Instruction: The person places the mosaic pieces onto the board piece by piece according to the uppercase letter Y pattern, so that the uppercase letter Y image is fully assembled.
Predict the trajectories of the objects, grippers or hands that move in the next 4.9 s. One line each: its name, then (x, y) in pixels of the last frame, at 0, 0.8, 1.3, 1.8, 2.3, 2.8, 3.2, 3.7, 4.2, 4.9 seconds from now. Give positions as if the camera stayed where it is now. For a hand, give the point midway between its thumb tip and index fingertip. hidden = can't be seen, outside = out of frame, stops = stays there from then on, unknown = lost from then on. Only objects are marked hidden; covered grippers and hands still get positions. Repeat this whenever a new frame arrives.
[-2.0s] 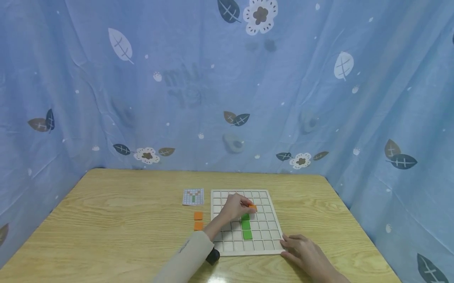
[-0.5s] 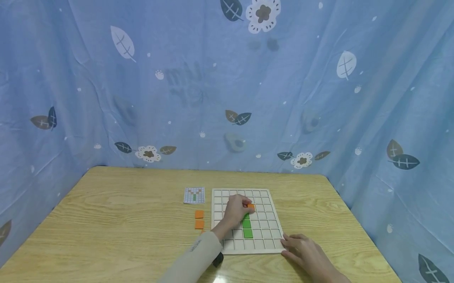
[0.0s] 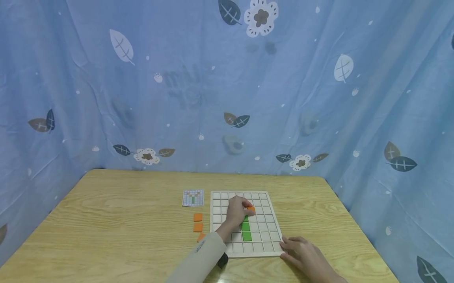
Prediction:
orange square mosaic tile: (198, 227) (198, 227) (198, 227) (198, 227) (198, 227) (200, 228) (199, 223) (213, 211) (235, 204) (257, 196)
left hand: (255, 212) (252, 211) (242, 205) (209, 208) (201, 222) (203, 230) (202, 226) (216, 214) (238, 207) (261, 198)

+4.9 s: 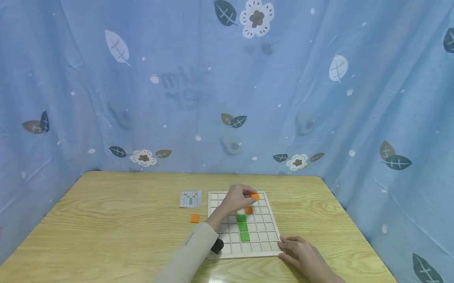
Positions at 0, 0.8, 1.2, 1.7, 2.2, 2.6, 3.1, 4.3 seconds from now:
left hand: (259, 198) (258, 200) (259, 203) (259, 203) (258, 203) (251, 196) (231, 198) (203, 250)

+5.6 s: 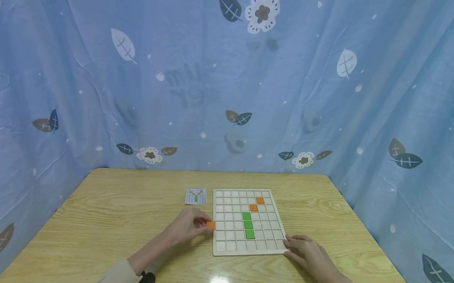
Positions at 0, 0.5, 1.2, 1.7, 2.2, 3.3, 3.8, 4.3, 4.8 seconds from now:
orange square mosaic tile: (211, 225) (225, 210) (235, 205) (237, 206) stops
left hand: (213, 229) (227, 212) (238, 208) (240, 207) (239, 209) (235, 209) (216, 205) (201, 216) (202, 217)

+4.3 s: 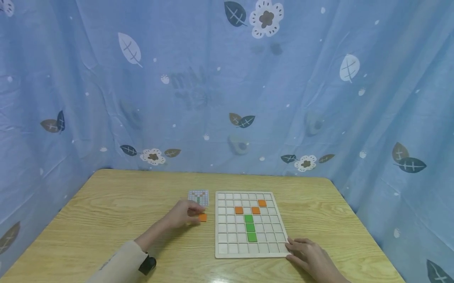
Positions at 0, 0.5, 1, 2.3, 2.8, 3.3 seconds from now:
orange square mosaic tile: (202, 217) (202, 217) (209, 210) (231, 201) stops
left hand: (203, 218) (204, 219) (212, 212) (234, 203) (231, 204) (231, 205)

